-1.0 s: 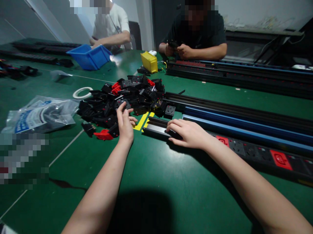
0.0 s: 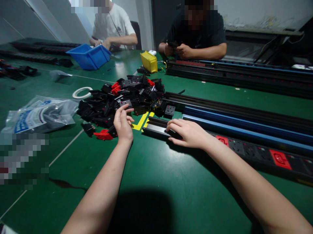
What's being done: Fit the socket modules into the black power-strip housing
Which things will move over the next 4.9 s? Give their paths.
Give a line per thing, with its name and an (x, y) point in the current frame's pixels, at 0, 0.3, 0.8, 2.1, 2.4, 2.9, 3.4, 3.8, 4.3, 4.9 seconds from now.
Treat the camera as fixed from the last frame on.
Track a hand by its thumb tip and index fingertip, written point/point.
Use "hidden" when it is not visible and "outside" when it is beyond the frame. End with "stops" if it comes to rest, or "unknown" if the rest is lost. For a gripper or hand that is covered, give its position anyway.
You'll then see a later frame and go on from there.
black socket module: (126, 106) (133, 114) (139, 120) (142, 119) (140, 119) (142, 122) (143, 121) (143, 121) (146, 122) (143, 121)
left hand: (124, 110)/(129, 106) (126, 110)/(134, 112) (131, 111)/(138, 119) (139, 116)/(138, 114) (142, 117)/(138, 116) (142, 115)/(135, 119) (141, 114)/(133, 119) (140, 115)/(133, 121) (146, 117)/(145, 115) (140, 115)/(139, 116)

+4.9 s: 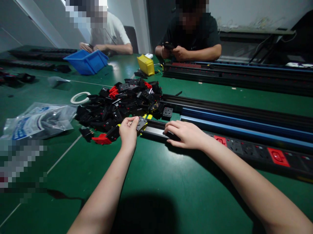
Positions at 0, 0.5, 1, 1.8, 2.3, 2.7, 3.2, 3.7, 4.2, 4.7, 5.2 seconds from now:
black socket module: (141, 124) (140, 125) (141, 125) (144, 126) (148, 127) (150, 128) (153, 127) (159, 129) stops
left hand: (138, 118)/(137, 119) (138, 118)/(134, 122) (140, 118)/(140, 116) (145, 120)/(143, 119) (148, 122)/(141, 125) (150, 124)/(142, 125) (151, 124)/(147, 125) (152, 127)/(154, 127) (153, 129)/(155, 128) (151, 126)/(152, 126) (149, 124)/(149, 125)

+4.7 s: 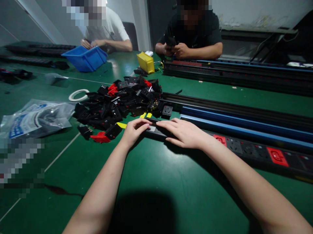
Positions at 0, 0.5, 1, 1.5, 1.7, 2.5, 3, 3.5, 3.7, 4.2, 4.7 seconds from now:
black socket module: (113, 131) (113, 131) (113, 131) (113, 131) (113, 131) (113, 131) (113, 131) (113, 131) (113, 131) (113, 131) (134, 133)
left hand: (150, 124)/(151, 124) (148, 122)/(148, 123) (149, 123)/(149, 124) (149, 122)/(149, 123) (148, 121)/(148, 122) (140, 117)/(141, 117) (90, 99)/(87, 96) (98, 104)/(93, 105) (99, 107)/(93, 106) (62, 107)/(56, 99) (128, 129)/(131, 128)
right hand: (166, 141)/(157, 124) (166, 140)/(154, 125) (166, 140)/(155, 129) (166, 140)/(162, 132) (166, 139)/(163, 133) stops

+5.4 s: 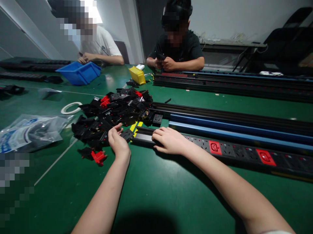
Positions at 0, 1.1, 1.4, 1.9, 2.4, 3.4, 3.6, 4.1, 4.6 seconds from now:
black socket module: (127, 135) (130, 133) (131, 134) (131, 133) (133, 131) (134, 132) (134, 132) (129, 131) (127, 127)
left hand: (114, 129)/(120, 126) (127, 133)/(126, 128) (127, 135)/(126, 129) (129, 135)/(125, 128) (131, 134)/(130, 128) (131, 134)/(128, 130) (131, 134)/(128, 129) (128, 133)/(125, 128) (128, 128)/(121, 125)

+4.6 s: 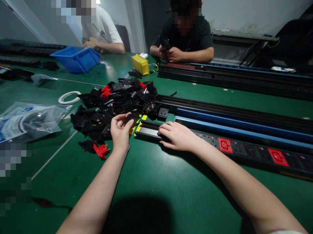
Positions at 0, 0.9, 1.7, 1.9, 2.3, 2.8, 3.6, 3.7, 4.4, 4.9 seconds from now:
black socket module: (131, 120) (131, 122) (134, 124) (134, 124) (135, 125) (138, 125) (140, 126) (140, 126) (144, 127) (148, 128)
left hand: (133, 121)/(125, 117) (127, 118)/(127, 115) (127, 119)/(132, 117) (127, 119)/(132, 117) (128, 118)/(134, 116) (133, 120)/(138, 117) (136, 122)/(138, 117) (137, 122)/(138, 117) (141, 124)/(143, 118) (146, 126)/(140, 127)
right hand: (161, 142)/(160, 136) (161, 142)/(159, 136) (161, 142)/(160, 137) (161, 142)/(160, 137) (161, 142)/(160, 137) (161, 142)/(160, 136) (161, 142)/(157, 121) stops

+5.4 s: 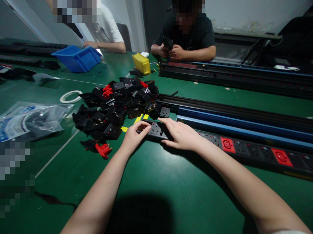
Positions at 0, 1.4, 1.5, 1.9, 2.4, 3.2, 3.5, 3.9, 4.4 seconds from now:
left hand: (151, 127)/(150, 127) (142, 121)/(143, 121) (142, 121)/(143, 121) (142, 121)/(143, 121) (142, 121)/(143, 121) (135, 121)/(133, 118) (134, 121)/(131, 116) (137, 121)/(133, 115) (137, 122)/(136, 115)
right hand: (163, 142)/(158, 120) (163, 144)/(151, 130) (163, 144)/(151, 130) (162, 142)/(157, 133) (162, 141)/(161, 137) stops

